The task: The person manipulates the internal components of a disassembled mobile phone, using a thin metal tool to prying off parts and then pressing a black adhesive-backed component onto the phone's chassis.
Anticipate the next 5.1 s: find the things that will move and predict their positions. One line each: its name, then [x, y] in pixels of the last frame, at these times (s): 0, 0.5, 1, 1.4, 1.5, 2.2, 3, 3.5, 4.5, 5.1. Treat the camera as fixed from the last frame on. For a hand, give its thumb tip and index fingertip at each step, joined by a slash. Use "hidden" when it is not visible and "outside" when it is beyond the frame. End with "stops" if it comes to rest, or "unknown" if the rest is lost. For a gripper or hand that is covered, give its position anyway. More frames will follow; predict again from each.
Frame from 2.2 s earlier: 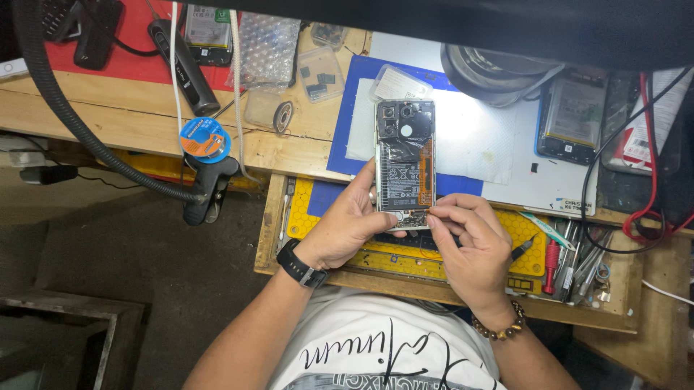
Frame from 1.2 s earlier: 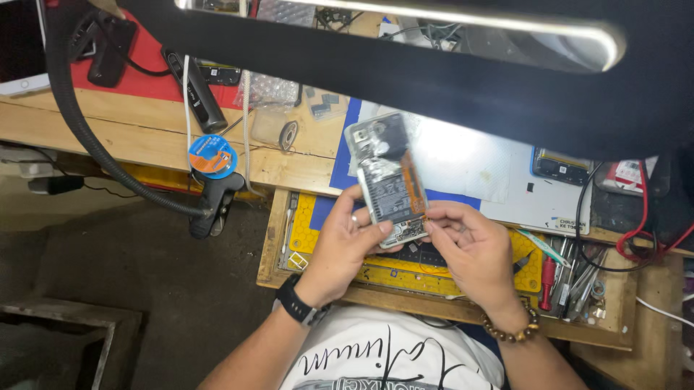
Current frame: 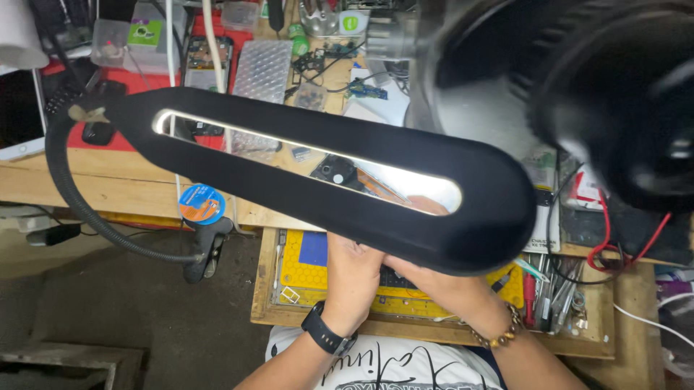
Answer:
opened smartphone with exposed battery and orange flex cable: [360, 195] [378, 197] [395, 182] [395, 186] [395, 187] [391, 188] [401, 184] [378, 232] [371, 295] [376, 295]
left hand: [389, 232]/[374, 208] [388, 267]/[389, 263] [401, 221]/[407, 181] [399, 217]/[406, 180] [397, 217]/[404, 181] [390, 211]/[396, 177] [394, 230]/[401, 186] [393, 246]/[396, 207] [388, 260]/[391, 248] [387, 260]/[390, 253]
right hand: [386, 257]/[396, 219] [433, 207]/[440, 175] [431, 238]/[443, 203] [413, 225]/[420, 192] [414, 228]/[420, 196] [420, 238]/[415, 202] [417, 240]/[417, 213] [421, 241]/[424, 243] [424, 254]/[420, 236] [412, 256]/[407, 238]

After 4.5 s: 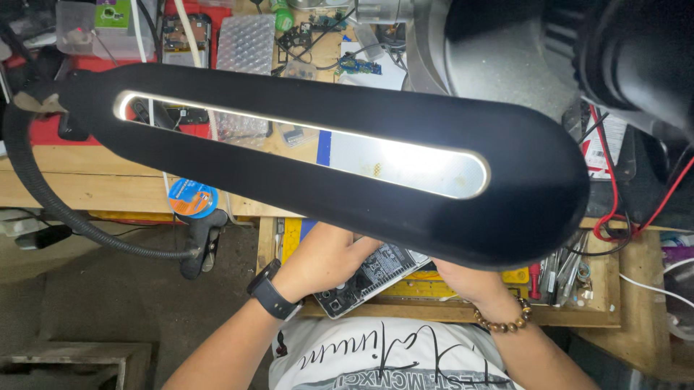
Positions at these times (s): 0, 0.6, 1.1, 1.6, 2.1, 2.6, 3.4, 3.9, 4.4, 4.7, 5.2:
left hand: [385, 235]/[388, 223] [385, 236]/[388, 229] [386, 239]/[388, 225] [384, 244]/[387, 228] [384, 248]/[388, 232] [382, 245]/[380, 232] [383, 246]/[382, 236] stops
right hand: [423, 227]/[417, 210] [410, 231]/[404, 213] [411, 232]/[399, 220] [403, 240]/[398, 226] [403, 244]/[398, 229] [401, 249]/[393, 225] [399, 247]/[393, 232] stops

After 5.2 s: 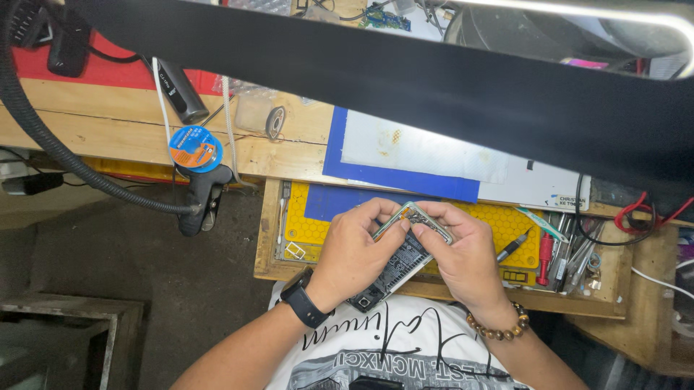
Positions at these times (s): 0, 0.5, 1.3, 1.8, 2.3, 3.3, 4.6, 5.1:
opened smartphone with exposed battery and orange flex cable: [397, 258] [395, 258] [396, 261] [397, 262] [390, 241] [387, 253] [388, 242] [388, 239]
left hand: [406, 223]/[402, 215] [401, 223]/[399, 212] [402, 228]/[401, 215] [403, 237]/[399, 216] [392, 275]/[393, 191] [386, 290]/[413, 219] [390, 277]/[415, 206] [382, 273]/[418, 204]
right hand: [416, 229]/[410, 210] [414, 226]/[410, 208] [415, 226]/[410, 212] [416, 227]/[410, 210] [433, 224]/[427, 198] [438, 246]/[432, 228] [450, 242]/[448, 208] [441, 235]/[438, 205]

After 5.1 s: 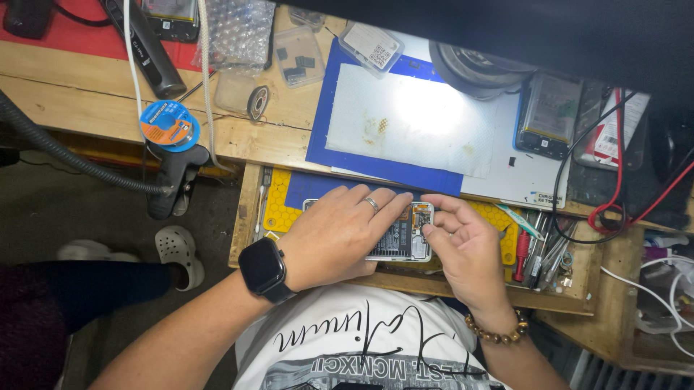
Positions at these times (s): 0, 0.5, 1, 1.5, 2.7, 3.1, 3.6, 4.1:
opened smartphone with exposed battery and orange flex cable: [374, 231] [374, 228] [374, 228] [374, 228] [375, 175] stops
left hand: [367, 264]/[406, 195] [366, 256]/[408, 193] [366, 252]/[409, 192] [367, 249]/[407, 192] [382, 212]/[384, 194] [388, 213]/[379, 187] [393, 216]/[380, 186] [396, 215]/[379, 187]
right hand: [427, 228]/[425, 199] [425, 223]/[422, 203] [425, 221]/[419, 205] [424, 221]/[418, 205] [415, 214]/[419, 199] [416, 211]/[418, 198] stops

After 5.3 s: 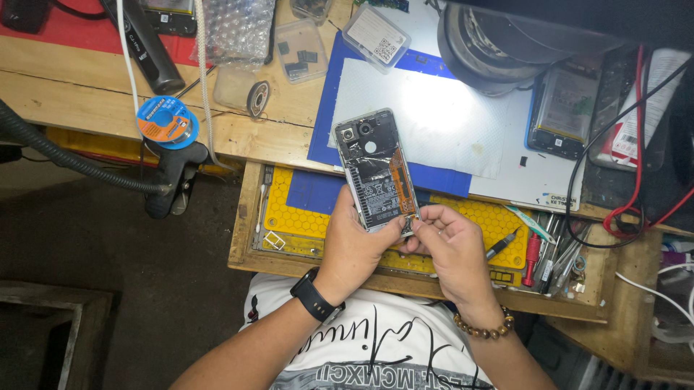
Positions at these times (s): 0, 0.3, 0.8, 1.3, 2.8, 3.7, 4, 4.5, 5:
left hand: [402, 218]/[381, 192] [402, 218]/[381, 192] [400, 220]/[384, 188] [396, 227]/[388, 190] [385, 229]/[387, 192] [388, 238]/[388, 192] [384, 236]/[383, 191] [387, 237]/[386, 191] [386, 231]/[386, 189]
right hand: [415, 222]/[410, 218] [414, 223]/[409, 217] [415, 221]/[410, 216] [415, 219]/[409, 216] [421, 227]/[411, 215] [417, 230]/[410, 216] [405, 244]/[417, 220] [410, 230]/[408, 217] [396, 253]/[401, 226]

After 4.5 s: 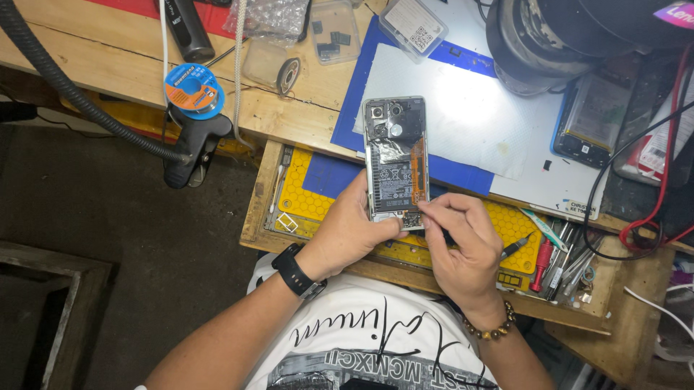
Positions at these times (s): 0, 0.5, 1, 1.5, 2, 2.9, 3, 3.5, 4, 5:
opened smartphone with exposed battery and orange flex cable: [397, 165] [396, 165] [395, 165] [396, 167] [407, 173] [408, 215] [409, 218] [409, 220] [402, 215] [398, 210]
left hand: [403, 223]/[405, 177] [403, 217]/[405, 175] [402, 212]/[404, 179] [407, 210]/[405, 172] [413, 220]/[416, 177] [409, 202]/[412, 174] [412, 205]/[415, 180] [415, 227]/[414, 183] [406, 202]/[410, 173] [409, 213]/[405, 170]
right hand: [427, 218]/[427, 204] [411, 240]/[419, 212] [431, 233]/[413, 211] [425, 233]/[419, 208] [434, 216]/[430, 195] [438, 204]/[454, 157] [433, 204]/[447, 157] [450, 172]/[448, 165] [429, 206]/[429, 167] [434, 192]/[435, 175]

